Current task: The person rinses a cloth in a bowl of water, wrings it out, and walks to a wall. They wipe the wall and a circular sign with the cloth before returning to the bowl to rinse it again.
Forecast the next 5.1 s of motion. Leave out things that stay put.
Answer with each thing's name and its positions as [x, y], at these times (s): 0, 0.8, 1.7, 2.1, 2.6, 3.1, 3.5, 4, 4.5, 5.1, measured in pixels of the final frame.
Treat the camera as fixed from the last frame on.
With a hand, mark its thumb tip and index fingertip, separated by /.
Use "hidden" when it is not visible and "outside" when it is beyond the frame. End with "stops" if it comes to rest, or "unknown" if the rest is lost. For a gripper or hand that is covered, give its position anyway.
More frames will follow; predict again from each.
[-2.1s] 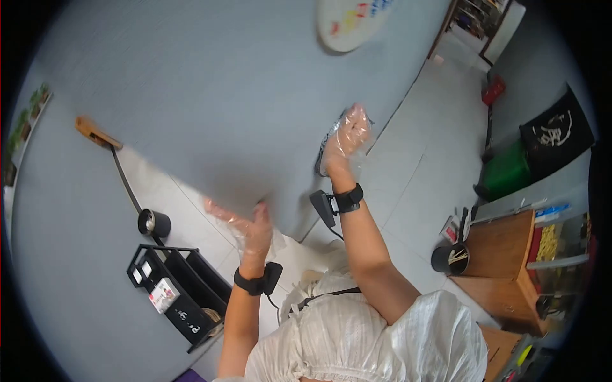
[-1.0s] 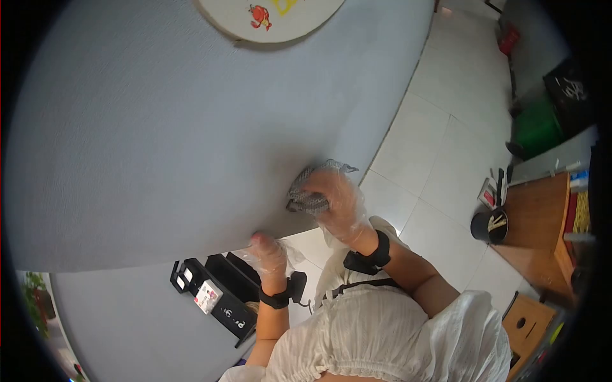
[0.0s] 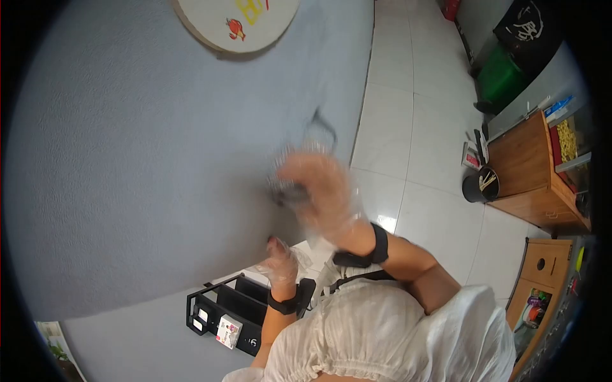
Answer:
gray mesh cloth: [295, 180] [304, 153] [299, 163] [317, 109] [300, 139] [311, 108] [309, 119] [301, 112] [303, 101] [298, 112]
left hand: [270, 235]/[267, 226] [275, 234]/[258, 227] [275, 234]/[256, 228] [276, 234]/[253, 228] [275, 233]/[253, 225] [273, 230]/[232, 230] [276, 230]/[263, 224] [274, 233]/[265, 228] [275, 239]/[272, 235] [277, 241]/[277, 238]
right hand: [295, 196]/[282, 172] [310, 160]/[321, 123] [276, 157]/[288, 157] [329, 72]/[342, 81] [281, 177]/[294, 143] [316, 127]/[314, 92] [307, 90]/[311, 84] [282, 132]/[320, 81] [281, 96]/[287, 81] [311, 109]/[307, 83]

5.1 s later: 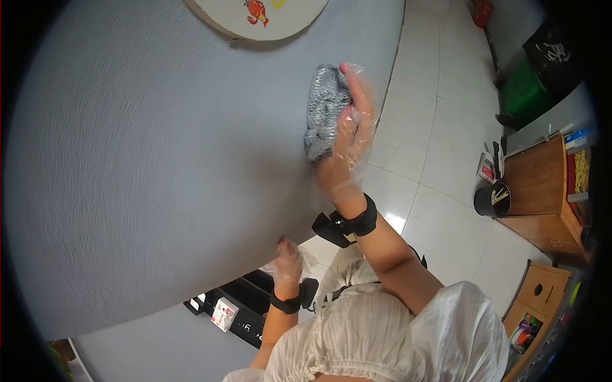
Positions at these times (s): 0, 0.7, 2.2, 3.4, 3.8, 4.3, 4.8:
gray mesh cloth: [326, 110] [286, 185] [378, 50] [375, 12] [375, 14] [373, 11] [368, 13]
left hand: [285, 237]/[285, 233] [297, 238]/[279, 226] [270, 267]/[243, 246] [258, 270]/[232, 250] [255, 275]/[229, 252] [255, 276]/[233, 249] [252, 279]/[230, 257]
right hand: [340, 108]/[339, 78] [271, 189]/[282, 185] [391, 37]/[386, 44] [370, 0]/[378, 10] [371, 6]/outside outside/[375, 8] [354, 9]/[373, 18]

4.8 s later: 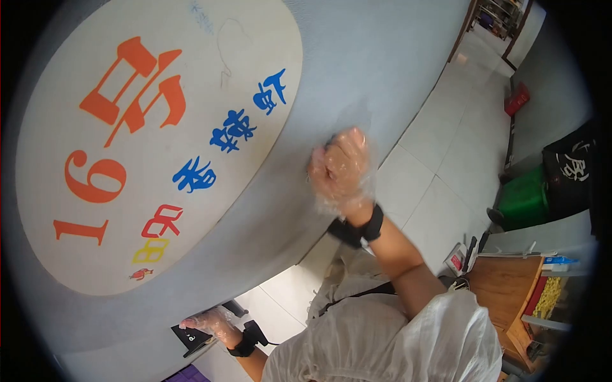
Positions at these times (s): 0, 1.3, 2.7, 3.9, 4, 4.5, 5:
gray mesh cloth: [333, 158] [350, 123] [352, 104] outside outside outside outside
right hand: [318, 148]/[335, 166] [338, 147]/[366, 116] [341, 89]/[351, 84] outside outside outside outside

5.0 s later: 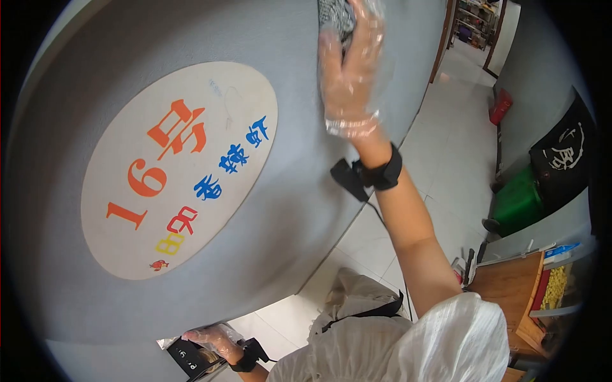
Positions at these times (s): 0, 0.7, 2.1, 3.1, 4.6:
gray mesh cloth: [336, 19] [349, 47] [352, 121] [374, 112] [383, 32]
right hand: [333, 26]/outside [327, 57]/[336, 54] [341, 134]/[349, 130] [362, 117]/[365, 116] [384, 35]/[396, 27]

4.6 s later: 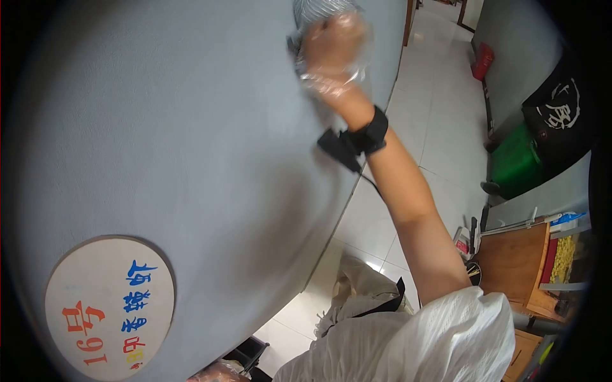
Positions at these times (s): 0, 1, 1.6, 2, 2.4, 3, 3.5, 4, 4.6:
gray mesh cloth: [316, 15] [275, 236] [234, 343] [225, 358] [243, 362] outside outside outside hidden
right hand: [319, 19]/[333, 4] [262, 263]/[277, 226] [236, 344]/[232, 339] [228, 356]/[215, 345] [246, 361]/[239, 356] outside outside unknown

